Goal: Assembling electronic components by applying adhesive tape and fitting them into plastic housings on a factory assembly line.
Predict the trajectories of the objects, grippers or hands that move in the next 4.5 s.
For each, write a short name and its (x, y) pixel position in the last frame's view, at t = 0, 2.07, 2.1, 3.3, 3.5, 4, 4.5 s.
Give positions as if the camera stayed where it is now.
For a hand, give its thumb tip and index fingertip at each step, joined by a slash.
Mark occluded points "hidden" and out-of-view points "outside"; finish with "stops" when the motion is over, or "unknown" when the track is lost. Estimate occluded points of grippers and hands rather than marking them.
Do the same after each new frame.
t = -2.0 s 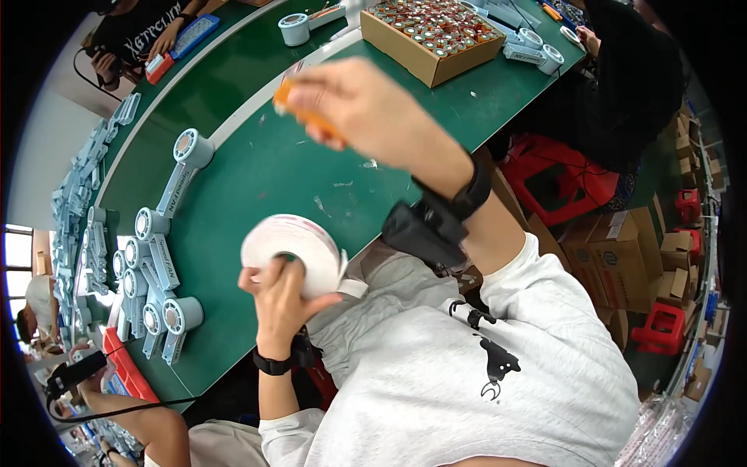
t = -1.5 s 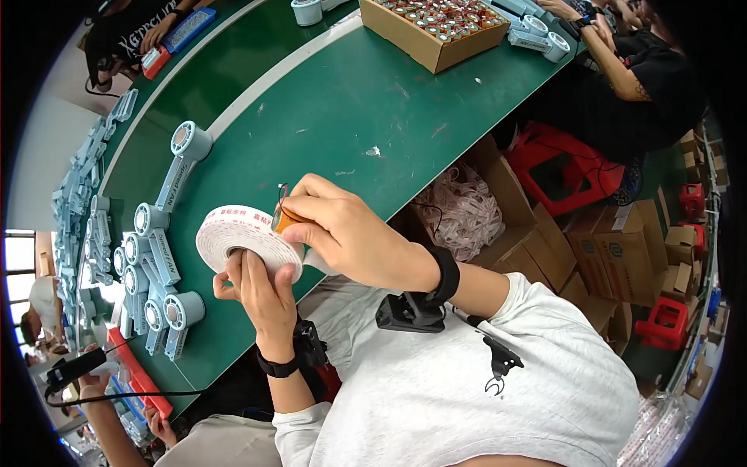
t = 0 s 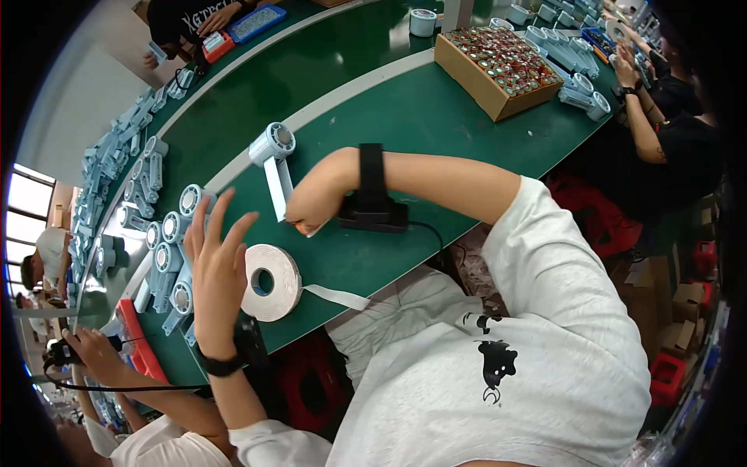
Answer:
white double-sided tape roll: (268, 283) (268, 283) (268, 283) (244, 317) (243, 314) (242, 315) (232, 308)
orange battery with wires: (302, 228) (298, 143) (284, 104) (332, 27) stops
light blue fan housing: (275, 161) (264, 139) (257, 109) (302, 42) stops
bunch of orange batteries: hidden hidden hidden (494, 37) (409, 61) (390, 125) (394, 125)
left hand: (246, 246)/(246, 223) (245, 154)/(248, 126) (231, 124)/(232, 100) (218, 318)/(209, 308) (224, 310)/(215, 303) (223, 314)/(217, 302) (248, 336)/(230, 307)
right hand: (310, 231)/(316, 222) (445, 169)/(438, 134) (486, 133)/(482, 98) outside outside (397, 91)/(414, 88) (365, 134)/(381, 104)

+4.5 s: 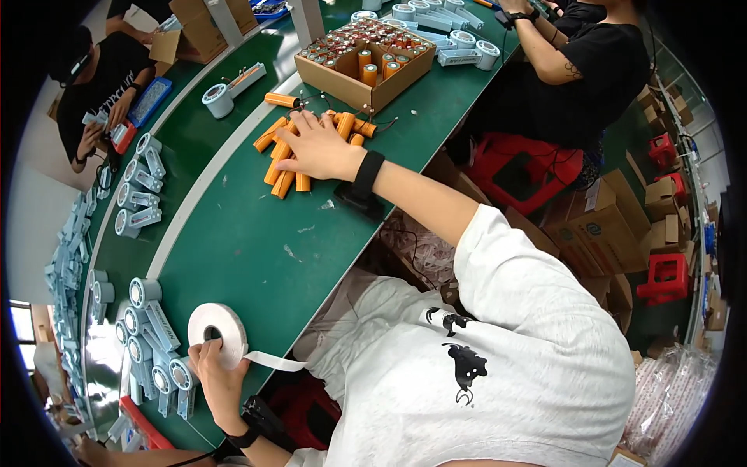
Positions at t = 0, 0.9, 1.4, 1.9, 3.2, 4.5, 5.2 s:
white double-sided tape roll: (217, 335) (195, 278) (181, 321) (192, 313) (211, 268) stops
bunch of orange batteries: (306, 146) (289, 168) stops
orange battery with wires: hidden (230, 272) (235, 312) (177, 342) (225, 334) (177, 422) (190, 407)
light blue fan housing: (184, 383) (184, 383) (184, 383) (184, 383) (185, 396) (200, 378) (200, 382)
left hand: (240, 365)/(217, 341) (243, 287)/(202, 255) (174, 323)/(166, 299) (211, 319)/(201, 305) (185, 393)/(169, 370) (226, 368)/(209, 376) (225, 369)/(209, 379)
right hand: (283, 158)/(290, 131) (254, 287)/(246, 265) (270, 301)/(263, 283) (220, 310)/(215, 291) (245, 323)/(223, 298) (232, 372)/(218, 368) (250, 359)/(232, 360)

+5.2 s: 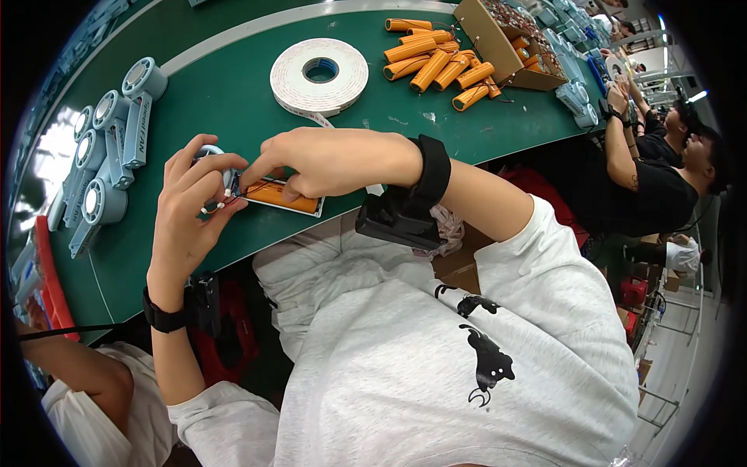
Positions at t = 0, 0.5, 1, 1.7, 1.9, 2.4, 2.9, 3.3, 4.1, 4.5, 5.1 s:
white double-sided tape roll: (319, 76) (319, 76) (319, 76) (299, 29) outside (265, 99) (256, 102) (284, 117) (233, 74) stops
orange battery with wires: (280, 195) (336, 100) (205, 3) outside outside outside outside outside outside outside hidden
light blue fan housing: (239, 186) (265, 144) (180, 19) outside stops
orange battery with wires: hidden hidden (402, 58) (435, 131) (449, 135) (449, 100) (461, 55) (509, 19) (366, 122) (294, 263) (329, 241)
light blue fan housing: (141, 99) (141, 99) (141, 99) (141, 99) (141, 99) (141, 99) (141, 99) (141, 99) (146, 88) (233, 203) (245, 208)
left hand: (236, 201)/(212, 203) (217, 213)/(228, 155) (164, 28)/(162, 14) (293, 99)/(291, 23) (270, 80)/(265, 11) (277, 156)/(277, 109) (288, 162)/(269, 105) (313, 171)/(299, 121) (154, 60)/(158, 42) (218, 144)/(195, 136) (233, 225)/(228, 212)
right hand: (287, 200)/(254, 192) (258, 203)/(255, 175) (403, 56)/(422, 53) (358, 152)/(358, 147) (397, 154)/(394, 148) (431, 109)/(416, 88) (419, 35)/(405, 33) (564, 20)/(546, 9) (350, 117)/(319, 123) (317, 265)/(308, 256) (347, 261)/(339, 254)

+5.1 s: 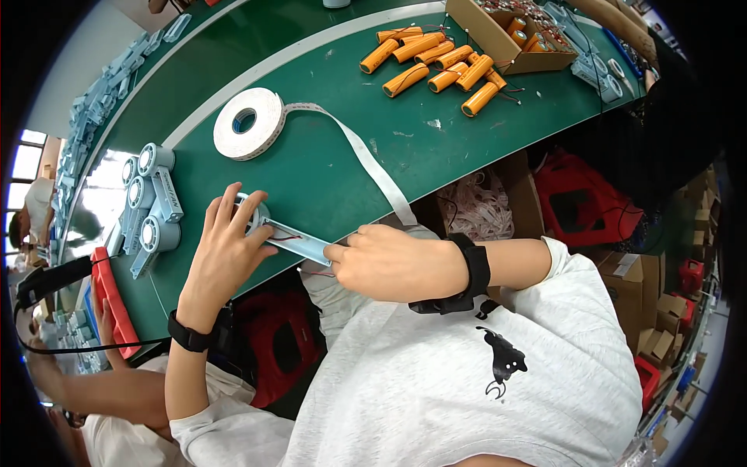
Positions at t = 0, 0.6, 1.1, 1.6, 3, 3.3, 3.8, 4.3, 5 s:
white double-sided tape roll: (249, 123) (249, 123) (249, 123) (249, 123) (249, 123) (249, 123) (270, 135) (198, 151) (265, 164)
orange battery with wires: (348, 253) (375, 235) (407, 214) (345, 183) outside outside stops
light blue fan housing: (275, 231) (321, 201) (319, 190) (309, 185) outside outside stops
orange battery with wires: (405, 79) (405, 79) (405, 79) (405, 79) (404, 91) (368, 76) (384, 132) (424, 186) hidden
left hand: (268, 245)/(263, 236) (288, 199)/(299, 188) (297, 205)/(294, 200) (300, 201)/(288, 199) (245, 13)/outside (256, 26)/(247, 7) (299, 185)/(268, 150) (200, 185)/(210, 144) (295, 200)/(266, 170)
right hand: (365, 269)/(359, 263) (397, 239)/(388, 233) (414, 215)/(392, 182) (340, 207)/(332, 180) (415, 90)/(413, 83) (381, 90)/(383, 91) (353, 159)/(359, 136) (399, 213)/(395, 193) unknown

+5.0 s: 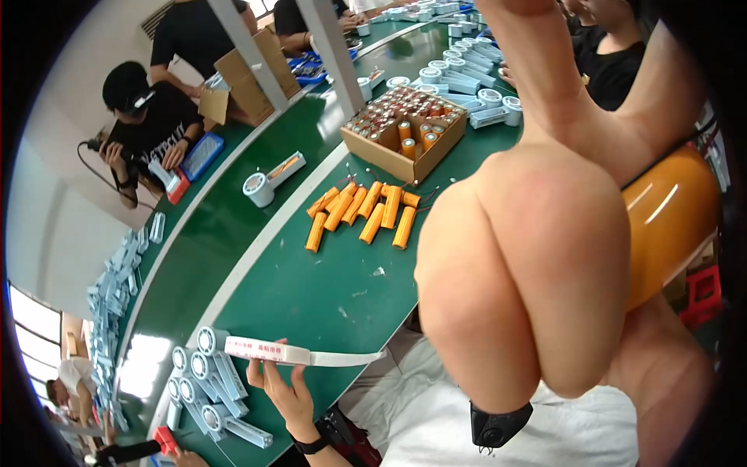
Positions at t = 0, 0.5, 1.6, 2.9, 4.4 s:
white double-sided tape roll: (267, 351) (265, 346) (298, 344) (275, 305) (275, 305)
orange battery with wires: (665, 222) (332, 324) (315, 185) hidden (313, 373)
light blue fan housing: (230, 425) (230, 425) (230, 425) (295, 378) (292, 378)
left hand: (300, 366)/(271, 352) (291, 354)/(278, 336) (336, 348)/(307, 348) (298, 390)/(295, 381) (290, 388)/(274, 362)
right hand: (539, 232)/(450, 9) (326, 335)/(307, 317) (322, 161)/(313, 163) (383, 381)/(376, 377) (308, 384)/(293, 375)

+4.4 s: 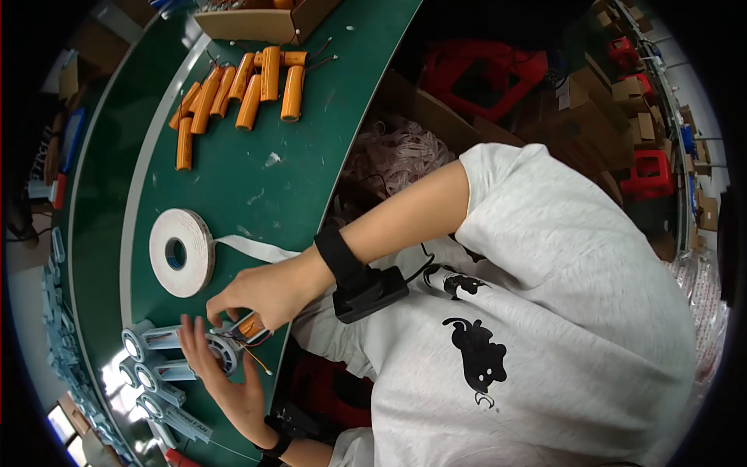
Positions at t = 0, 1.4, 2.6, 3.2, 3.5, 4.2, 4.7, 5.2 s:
white double-sided tape roll: (181, 252) (155, 290) (166, 349) (168, 330) (177, 311) (187, 295) (232, 212) (219, 195)
orange battery with wires: (251, 326) (114, 79) stops
light blue fan housing: (231, 342) (103, 107) stops
orange battery with wires: (292, 93) (257, 246) (300, 240) (261, 246) (211, 258) (202, 224) (151, 174) hidden
light blue fan housing: hidden hidden hidden hidden hidden (121, 272) (121, 272) (148, 271)
left hand: (240, 346)/(208, 325) (217, 301)/(176, 301) (166, 367)/(148, 339) (167, 343)/(156, 320) (182, 315)/(172, 301) (211, 284)/(201, 290) (210, 219)/(207, 226) (150, 267)/(129, 251)
right hand: (255, 333)/(236, 329) (242, 301)/(241, 285) (298, 270)/(301, 264) (247, 272)/(246, 263) (207, 288)/(193, 268) (176, 203)/(172, 208) (153, 158)/(123, 161) (212, 318)/(217, 297)

